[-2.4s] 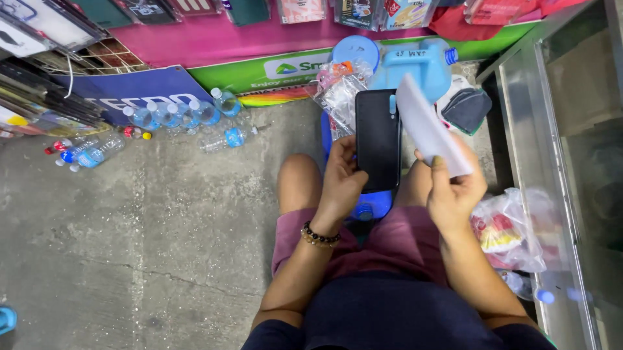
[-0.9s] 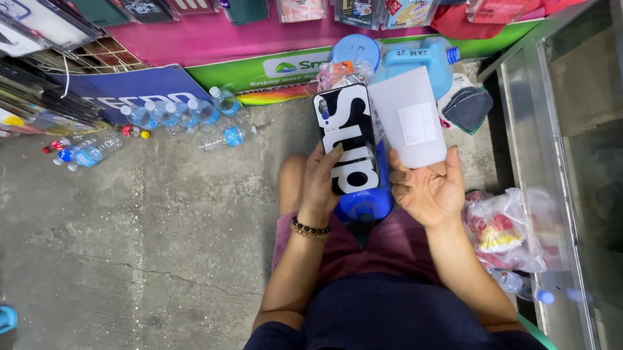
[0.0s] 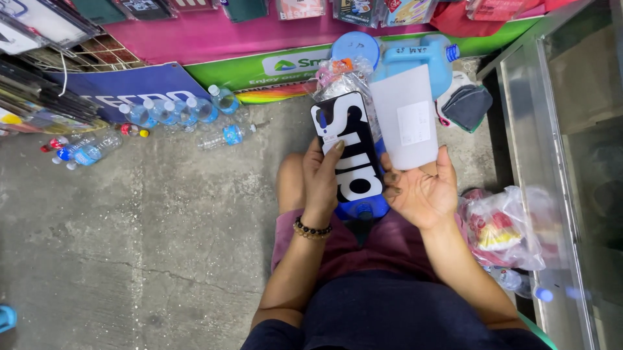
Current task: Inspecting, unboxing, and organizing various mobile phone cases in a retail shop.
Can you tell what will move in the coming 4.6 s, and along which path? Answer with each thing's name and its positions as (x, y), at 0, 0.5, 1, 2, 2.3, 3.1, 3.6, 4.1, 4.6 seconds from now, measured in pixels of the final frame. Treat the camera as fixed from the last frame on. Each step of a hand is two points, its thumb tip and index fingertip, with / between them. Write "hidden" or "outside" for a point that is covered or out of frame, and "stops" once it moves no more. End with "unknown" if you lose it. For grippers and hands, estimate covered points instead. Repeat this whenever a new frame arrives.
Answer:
black phone case with white Sup lettering: (348, 147) (353, 149) (361, 154) (382, 153) (387, 151) (396, 166) (407, 163) (406, 172) (387, 134)
white insert card with label: (405, 118) (416, 120) (426, 140) (396, 171) (387, 177) (396, 167) (407, 163) (406, 172) (387, 133)
left hand: (340, 144)/(341, 130) (373, 165)/(324, 123) (341, 159)/(373, 148) (360, 158)/(394, 140) (363, 159)/(399, 143) (371, 171)/(410, 151) (394, 183)/(404, 160) (391, 200)/(396, 180) (377, 160)/(377, 156)
right hand: (447, 148)/(398, 137) (451, 154)/(403, 139) (455, 155)/(397, 152) (427, 164)/(439, 152) (413, 167)/(423, 151) (416, 150)/(464, 116) (439, 132)/(436, 116) (414, 139)/(426, 122) (388, 159)/(385, 154)

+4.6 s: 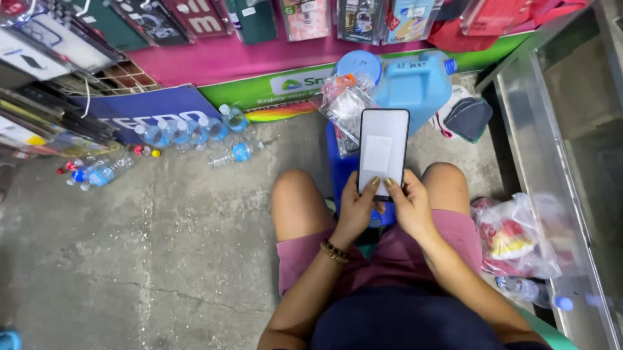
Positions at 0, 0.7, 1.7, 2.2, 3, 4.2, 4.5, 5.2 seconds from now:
black phone case with white Sup lettering: (384, 155) (449, 141) (411, 124) (415, 169) (407, 181) (382, 184) (374, 180) (389, 159)
white insert card with label: (384, 154) (449, 140) (411, 123) (415, 168) (407, 181) (382, 183) (374, 179) (389, 158)
clear plastic sleeve with red NEW tab: (345, 108) (345, 108) (371, 120) (344, 140) (323, 127) (319, 131) (322, 125) (373, 129)
left hand: (376, 180)/(376, 176) (367, 146)/(384, 153) (379, 179)/(376, 151) (362, 175)/(353, 141) (361, 187)/(360, 148) (362, 179)/(345, 142) (347, 166)/(341, 138) (378, 181)/(380, 151)
right hand: (387, 178)/(383, 173) (454, 164)/(446, 163) (431, 146)/(419, 136) (444, 164)/(429, 156) (439, 175)/(436, 165) (414, 191)/(409, 174) (385, 234)/(398, 177) (390, 209)/(436, 155)

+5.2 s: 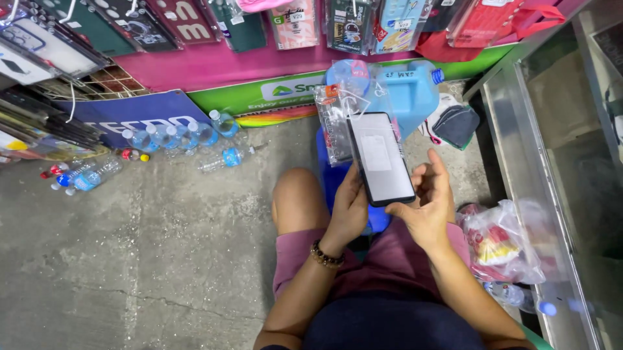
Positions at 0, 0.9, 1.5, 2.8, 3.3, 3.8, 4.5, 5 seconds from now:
black phone case with white Sup lettering: (381, 158) (393, 136) (372, 134) (373, 139) (362, 135) (375, 135) (398, 139) (383, 146)
white insert card with label: (381, 157) (393, 136) (372, 134) (372, 139) (362, 135) (375, 135) (398, 139) (383, 146)
clear plastic sleeve with red NEW tab: (368, 122) (393, 131) (370, 126) (368, 133) (359, 127) (373, 127) (400, 128) (384, 134)
left hand: (370, 181)/(372, 151) (365, 179)/(373, 164) (363, 171)/(362, 159) (374, 186)/(351, 152) (362, 181)/(355, 153) (372, 185)/(354, 179) (374, 188)/(359, 192) (349, 179)/(364, 177)
right hand: (383, 209)/(427, 154) (401, 193)/(408, 171) (398, 191)/(399, 187) (405, 182)/(414, 178) (392, 204)/(407, 165) (405, 182)/(414, 181) (389, 182)/(393, 166) (399, 181)/(398, 184)

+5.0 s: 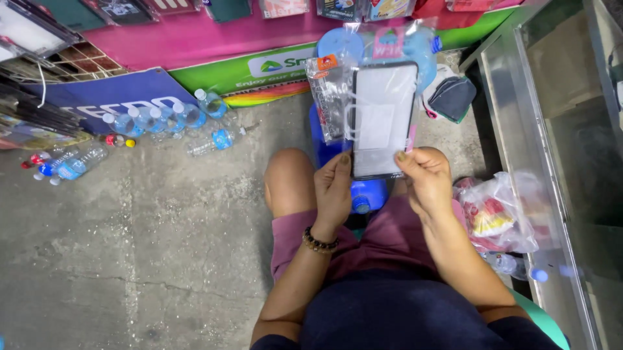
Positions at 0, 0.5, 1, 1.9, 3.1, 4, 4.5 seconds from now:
black phone case with white Sup lettering: (384, 121) (380, 111) (345, 117) outside outside outside hidden
clear plastic sleeve with red NEW tab: (385, 107) (381, 101) (337, 107) outside outside outside hidden
left hand: (347, 158)/(362, 155) (385, 171)/(355, 139) (357, 151)/(361, 143) (567, 62)/outside outside (563, 4)/outside (357, 125)/(349, 102)
right hand: (399, 158)/(398, 161) (391, 155)/(389, 148) (379, 170)/(389, 156) (536, 87)/(574, 58) outside outside (361, 112)/(361, 89)

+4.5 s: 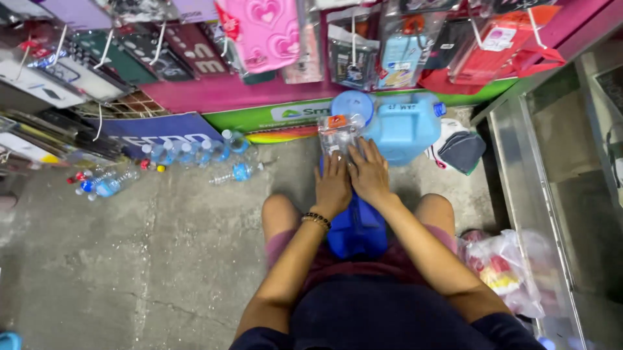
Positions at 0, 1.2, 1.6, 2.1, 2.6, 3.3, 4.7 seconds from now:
dark gray phone case: (339, 146) (343, 158) (342, 167) (351, 179) (355, 169) (320, 191) (343, 193)
plain white insert card: hidden hidden hidden hidden hidden (317, 190) (339, 194)
clear plastic sleeve with orange-pink tab: (339, 141) (341, 153) (339, 163) (347, 171) (350, 162) (305, 189) (318, 195)
white-filled case packet with red NEW tab: hidden hidden (332, 155) (335, 159) (320, 161) (327, 169) (327, 169)
left hand: (348, 176)/(342, 156) (337, 182)/(320, 168) (339, 192)/(328, 183) (333, 188)/(332, 191) (329, 181)/(330, 173) (327, 196)/(327, 186) (286, 196)/(286, 182)
right hand: (351, 164)/(352, 146) (347, 181)/(350, 161) (356, 188)/(361, 166) (360, 199)/(364, 175) (372, 197)/(373, 194) (370, 203)/(372, 201) (376, 199)/(372, 195)

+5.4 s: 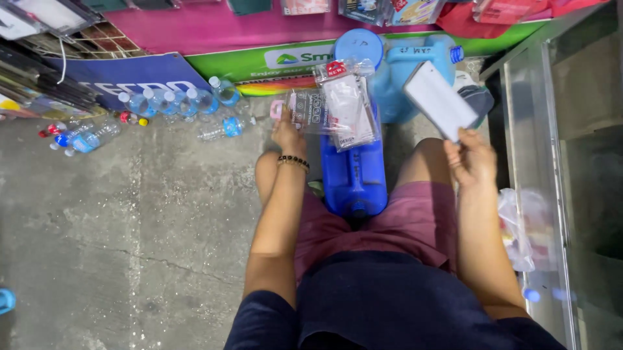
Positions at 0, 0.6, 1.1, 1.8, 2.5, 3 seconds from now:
dark gray phone case: (440, 101) (414, 112) (377, 117) (353, 125) (359, 134) (354, 132)
plain white insert card: (441, 101) (414, 112) (378, 117) (365, 125) (390, 130) (401, 130)
clear plastic sleeve with orange-pink tab: (307, 111) (335, 102) (318, 92) stops
left hand: (285, 107)/(285, 109) (321, 85)/(313, 80) (344, 136)/(348, 128) (348, 147)/(353, 141) (347, 151)/(349, 147) (334, 145)/(339, 137)
right hand: (464, 129)/(464, 128) (433, 139)/(436, 131) (381, 158)/(406, 126) (357, 165)/(381, 131) (383, 157)/(383, 148) (386, 156)/(385, 147)

